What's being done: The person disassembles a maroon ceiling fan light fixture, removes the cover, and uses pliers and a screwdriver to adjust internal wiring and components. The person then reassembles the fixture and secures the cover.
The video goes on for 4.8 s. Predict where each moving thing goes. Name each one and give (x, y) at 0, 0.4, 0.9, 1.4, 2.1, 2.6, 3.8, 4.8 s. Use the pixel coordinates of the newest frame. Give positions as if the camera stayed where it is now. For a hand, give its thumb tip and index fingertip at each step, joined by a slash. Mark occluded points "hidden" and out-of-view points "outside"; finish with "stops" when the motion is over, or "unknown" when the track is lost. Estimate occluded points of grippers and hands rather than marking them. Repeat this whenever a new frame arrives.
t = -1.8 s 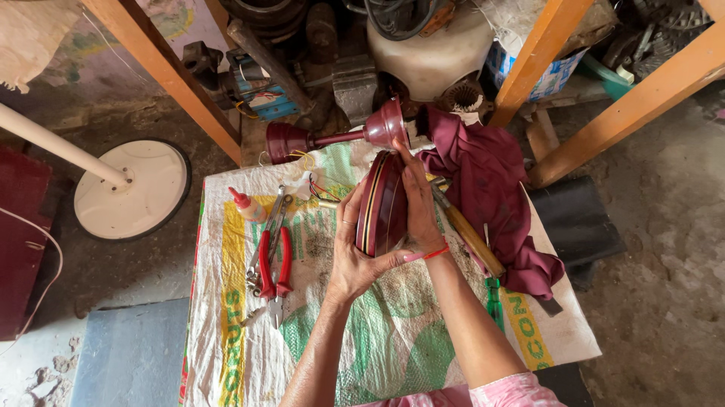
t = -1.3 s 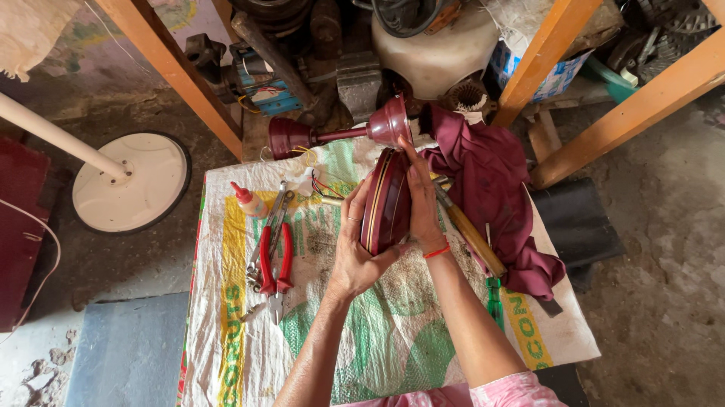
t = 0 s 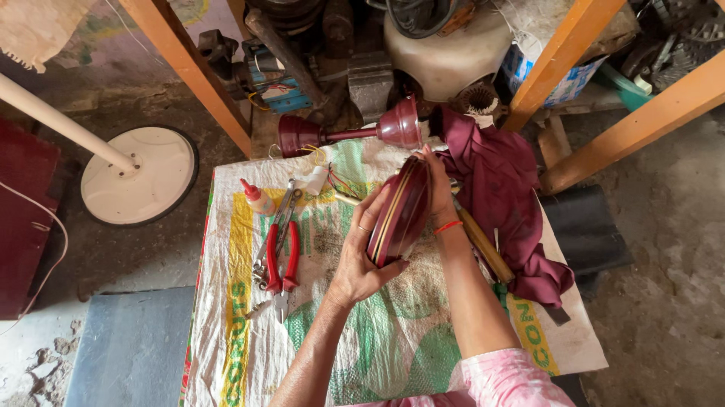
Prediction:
left hand: (404, 267)/(388, 188) (401, 264)/(383, 188) (398, 264)/(381, 186) (401, 260)/(379, 188) (404, 238)/(363, 208) (395, 231)/(358, 211) (401, 250)/(356, 244) (403, 253)/(354, 237)
right hand: (428, 144)/(420, 160) (429, 147)/(419, 163) (435, 150)/(426, 161) (435, 152)/(425, 161) (439, 158)/(428, 151) (439, 155)/(428, 157) (443, 164)/(429, 168) (450, 166)/(436, 165)

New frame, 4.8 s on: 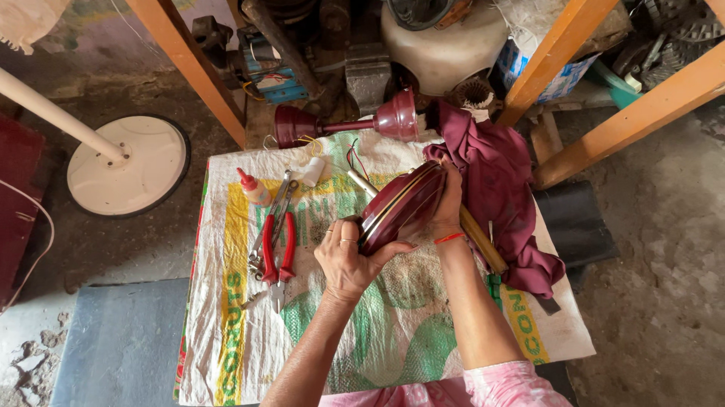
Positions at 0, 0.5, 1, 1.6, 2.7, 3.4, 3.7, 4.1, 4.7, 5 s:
maroon ceiling fan motor housing: (402, 207) (402, 212) (412, 223) (404, 221) (398, 222) (411, 231) (394, 220) stops
left hand: (407, 246)/(359, 229) (410, 258)/(363, 235) (417, 264)/(375, 255) (411, 258)/(369, 246) (408, 259)/(366, 248) (390, 267)/(382, 266) (366, 263)/(364, 250) (339, 245)/(329, 222) (334, 212)/(339, 213) (336, 212)/(338, 209)
right hand: (452, 164)/(438, 162) (453, 168)/(439, 167) (450, 158)/(428, 177) (440, 152)/(419, 175) (416, 161)/(415, 183) (462, 211)/(443, 181) (445, 208)/(424, 175) (441, 199)/(425, 175) (420, 182)/(421, 188) (424, 179)/(419, 178)

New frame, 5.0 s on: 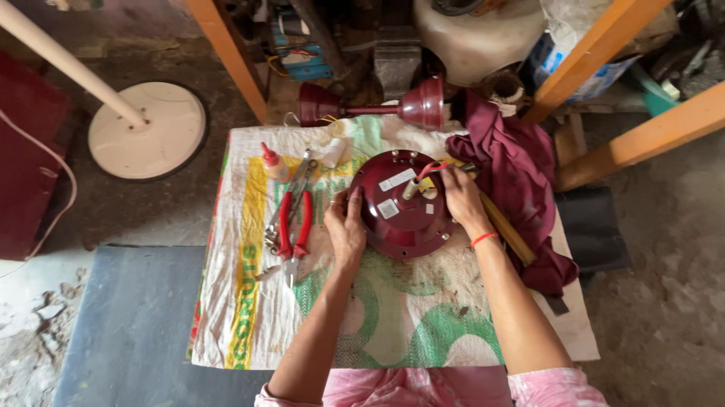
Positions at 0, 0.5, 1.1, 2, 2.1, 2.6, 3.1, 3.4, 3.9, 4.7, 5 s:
left hand: (353, 191)/(355, 188) (352, 213)/(344, 196) (257, 236)/(249, 234) (263, 230)/(261, 230) (263, 230)/(263, 231) (406, 248)/(401, 247) (404, 247)/(406, 247) (397, 254)/(408, 247) (408, 257)/(409, 249) (353, 199)/(339, 184) (354, 201)/(340, 185)
right hand: (445, 168)/(439, 166) (469, 186)/(458, 182) (460, 187)/(454, 196) (466, 197)/(458, 207) (466, 198)/(457, 207) (471, 194)/(459, 204) (470, 195)/(460, 204) (469, 194)/(460, 203) (469, 193)/(459, 201) (402, 254)/(402, 250) (391, 255)/(407, 253)

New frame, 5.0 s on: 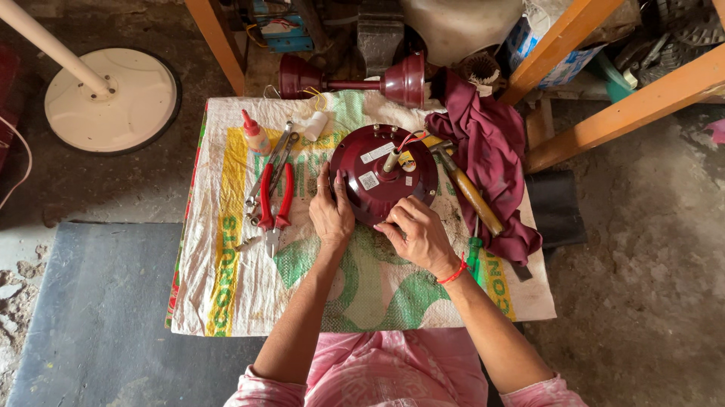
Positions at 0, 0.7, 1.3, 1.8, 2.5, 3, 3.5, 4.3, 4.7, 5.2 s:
left hand: (339, 174)/(325, 160) (341, 173)/(327, 159) (340, 172)/(327, 158) (340, 172)/(327, 158) (340, 172)/(326, 158) (331, 176)/(323, 162) (332, 176)/(328, 165) (270, 196)/(259, 188) (256, 211)/(261, 196) (259, 207)/(259, 202)
right hand: (376, 225)/(392, 223) (386, 223)/(387, 214) (384, 219)/(390, 217) (382, 220)/(390, 218) (386, 219)/(390, 217) (444, 160)/(440, 162) (451, 157)/(440, 149) (441, 160)/(440, 149) (439, 162)/(439, 150) (452, 156)/(438, 149)

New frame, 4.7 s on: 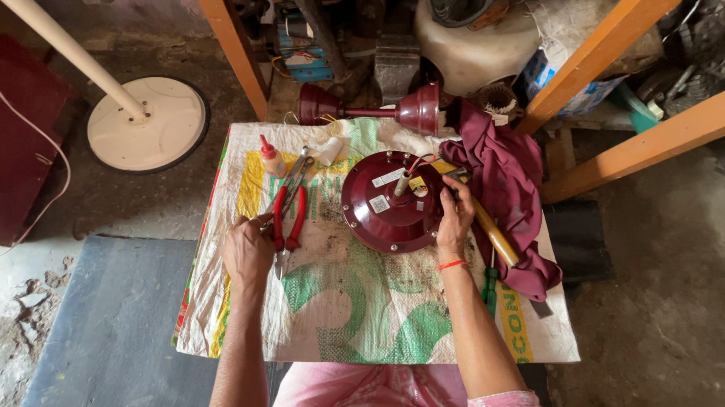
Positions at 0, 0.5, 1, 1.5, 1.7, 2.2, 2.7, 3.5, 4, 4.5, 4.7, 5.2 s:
small silver screw: hidden hidden (261, 220) hidden hidden hidden (344, 178) (343, 173) (344, 172) (345, 173) (350, 166) (353, 165)
left hand: (265, 232)/(271, 218) (269, 228)/(269, 223) (263, 203)/(263, 195) (347, 168)/(349, 157) (350, 169)/(351, 160) (347, 171)/(358, 163) (364, 166)/(353, 165) (360, 168)/(353, 163) (356, 168)/(357, 162) (355, 169)/(356, 162) (357, 174)/(352, 162) (353, 165)/(354, 156)

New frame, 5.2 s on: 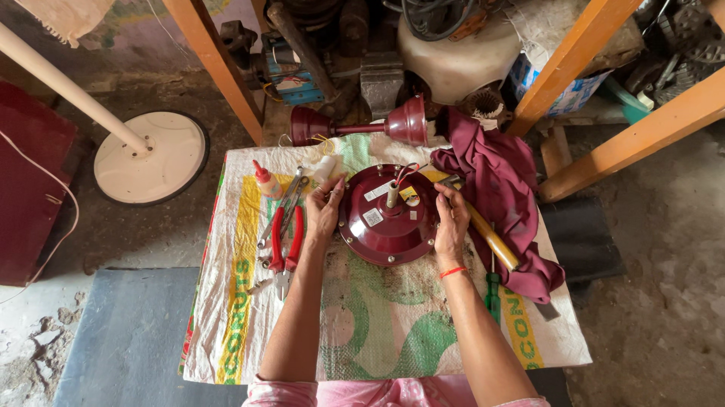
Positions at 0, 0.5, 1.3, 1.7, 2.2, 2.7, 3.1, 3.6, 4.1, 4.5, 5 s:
left hand: (343, 183)/(344, 174) (348, 186)/(348, 181) (340, 182)/(342, 176) (347, 185)/(342, 181) (349, 186)/(345, 181) (344, 186)/(347, 181) (329, 204)/(328, 194) (255, 269)/(251, 255) (255, 271)/(262, 254) (256, 279)/(261, 256) (253, 268)/(257, 261)

